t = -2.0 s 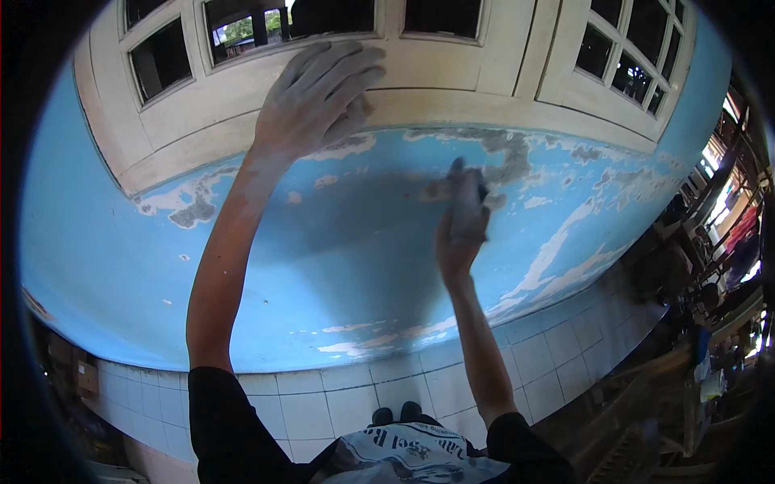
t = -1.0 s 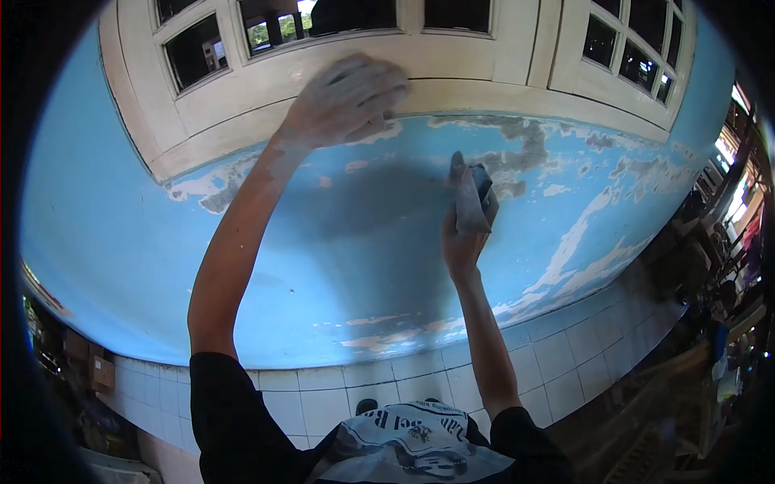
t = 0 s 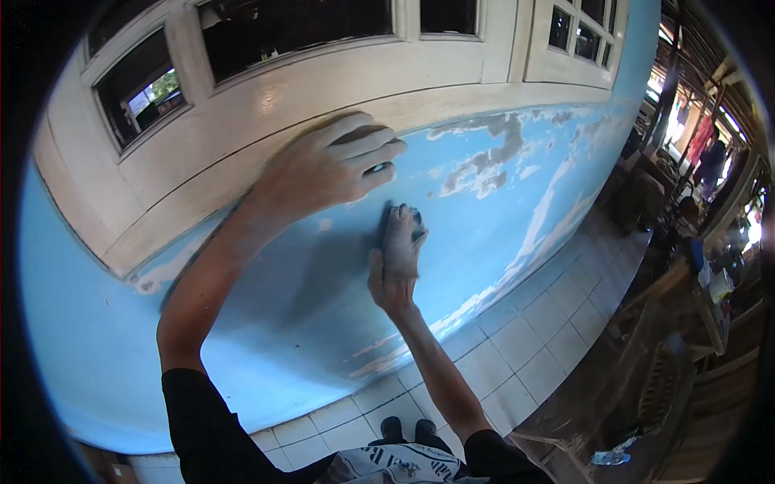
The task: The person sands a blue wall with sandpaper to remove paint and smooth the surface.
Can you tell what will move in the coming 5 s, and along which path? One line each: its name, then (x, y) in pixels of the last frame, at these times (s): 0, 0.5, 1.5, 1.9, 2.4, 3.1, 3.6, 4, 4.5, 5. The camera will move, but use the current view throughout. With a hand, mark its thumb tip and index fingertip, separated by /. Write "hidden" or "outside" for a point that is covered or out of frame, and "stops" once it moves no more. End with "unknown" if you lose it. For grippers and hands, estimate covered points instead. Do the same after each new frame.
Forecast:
folded gray sandpaper: (406, 230) (447, 216) (440, 221) (447, 213) (471, 208) (419, 202) (471, 172) (502, 154) (511, 145) (488, 153)
left hand: (359, 175)/(380, 166) (363, 167)/(392, 148) (360, 167)/(395, 149) (362, 167)/(395, 147) (366, 169)/(396, 149) (366, 160)/(397, 137) (359, 158)/(391, 137) (362, 159)/(393, 137) stops
right hand: (375, 245)/(400, 212) (415, 217)/(440, 193) (437, 235)/(441, 190) (434, 232)/(439, 187) (439, 220)/(457, 190) (389, 206)/(422, 170) (446, 170)/(478, 147) (472, 154)/(493, 135) (463, 146)/(484, 135) (433, 164)/(450, 145)

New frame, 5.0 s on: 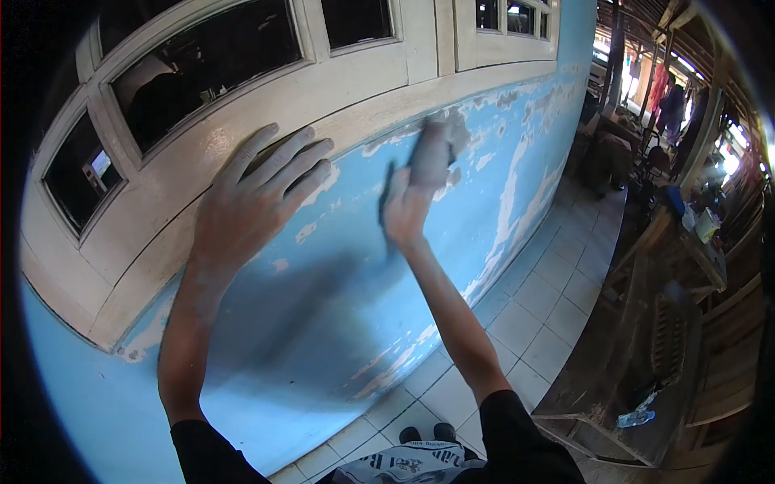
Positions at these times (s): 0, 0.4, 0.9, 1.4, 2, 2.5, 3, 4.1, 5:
folded gray sandpaper: (432, 154) (416, 171) (318, 263) (359, 220) (355, 244) (357, 248) (355, 247) (357, 255) (356, 236)
right hand: (377, 179)/(394, 154) (389, 186)/(404, 155) (324, 276)/(305, 253) (343, 252)/(327, 232) (336, 263)/(328, 220) (337, 272)/(323, 235) (330, 267)/(321, 231) (327, 262)/(323, 231) (328, 252)/(322, 221)

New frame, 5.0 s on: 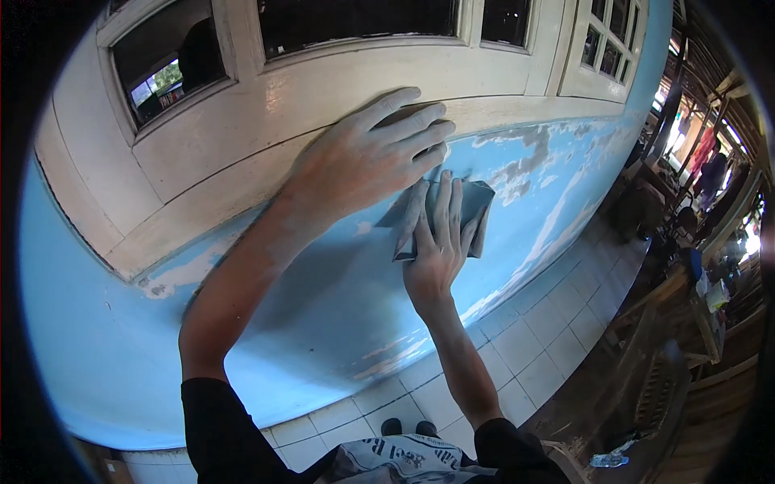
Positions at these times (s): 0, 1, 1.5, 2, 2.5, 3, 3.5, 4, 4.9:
folded gray sandpaper: (446, 219) (437, 218) (459, 209) (434, 221) (429, 232) (423, 236) (414, 237) (409, 247) (317, 260)
right hand: (413, 227)/(416, 195) (401, 235)/(414, 193) (426, 218)/(433, 182) (392, 234)/(400, 196) (389, 230)/(400, 196) (390, 234)/(404, 201) (368, 242)/(382, 204) (367, 244)/(382, 211) (303, 286)/(294, 256)

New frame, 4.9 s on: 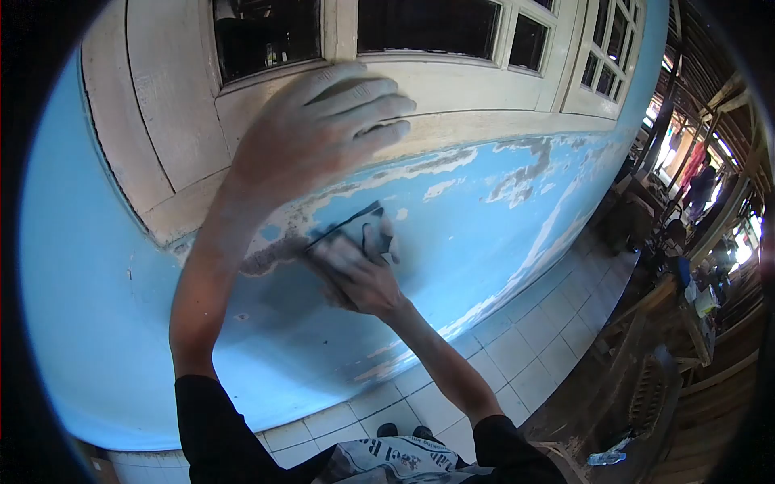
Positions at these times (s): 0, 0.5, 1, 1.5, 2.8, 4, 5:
folded gray sandpaper: (355, 242) (353, 253) (433, 205) (475, 187) (502, 174) (496, 173) (458, 188)
left hand: (362, 138)/(391, 119) (357, 137)/(388, 118) (359, 137)/(387, 115) (362, 137)/(387, 116) (372, 164)/(401, 152) (376, 168)/(402, 154) (371, 175)/(396, 155)
right hand: (338, 267)/(335, 237) (337, 286)/(323, 252) (403, 223)/(426, 184) (466, 193)/(484, 163) (486, 179)/(503, 151) (490, 182)/(505, 152) (427, 195)/(447, 158)

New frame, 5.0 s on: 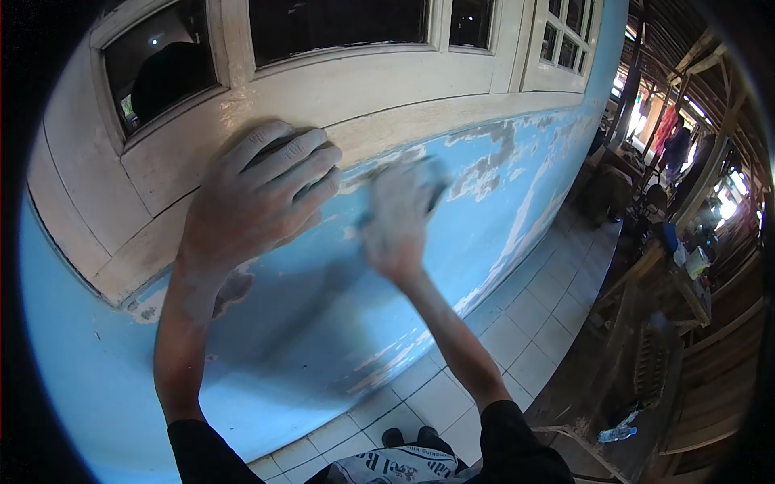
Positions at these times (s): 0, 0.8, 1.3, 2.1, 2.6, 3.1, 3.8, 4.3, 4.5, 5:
folded gray sandpaper: (409, 194) (458, 177) (411, 212) (463, 188) (418, 230) (391, 252) (346, 235) (278, 290) (332, 254) (325, 284)
left hand: (303, 199)/(324, 172) (302, 198)/(327, 171) (303, 198)/(326, 174) (302, 198)/(325, 174) (305, 200)/(325, 176) (306, 189)/(327, 168) (307, 184)/(336, 161) (306, 180)/(340, 157) (305, 177)/(334, 160) (306, 175)/(335, 163)
right hand: (376, 206)/(393, 162) (420, 171)/(451, 136) (360, 221)/(406, 173) (436, 184)/(463, 160) (377, 236)/(416, 204) (357, 260)/(392, 220) (295, 268)/(302, 226) (280, 317)/(265, 299) (277, 304)/(264, 279) (297, 324)/(282, 297)

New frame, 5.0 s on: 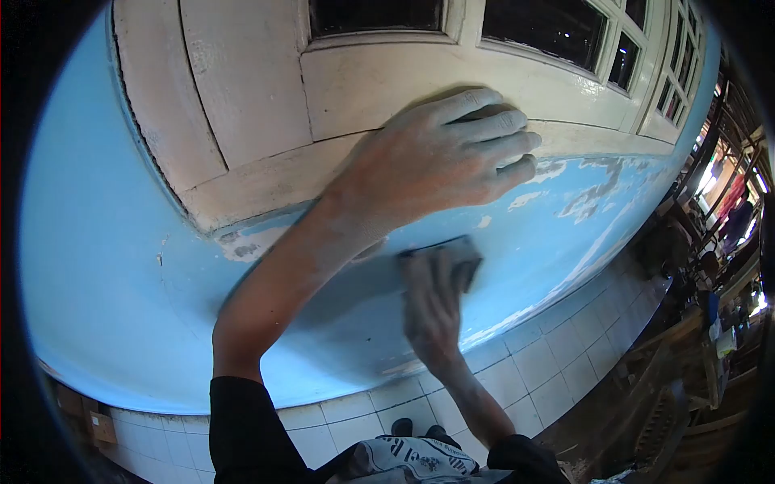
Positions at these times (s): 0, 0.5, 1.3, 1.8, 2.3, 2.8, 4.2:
folded gray sandpaper: (442, 265) (420, 271) (482, 242) (484, 219) (570, 206) (588, 207) (612, 190)
left hand: (480, 156)/(515, 155) (479, 157)/(510, 155) (477, 165)/(511, 158) (477, 173)/(518, 163) (482, 176)/(513, 161) (494, 158)/(524, 144) (479, 142)/(510, 128)
right hand: (397, 298)/(396, 267) (381, 297)/(387, 262) (405, 267)/(423, 234) (402, 253)/(403, 218) (538, 196)/(566, 181) (550, 204)/(562, 188) (589, 191)/(604, 172)

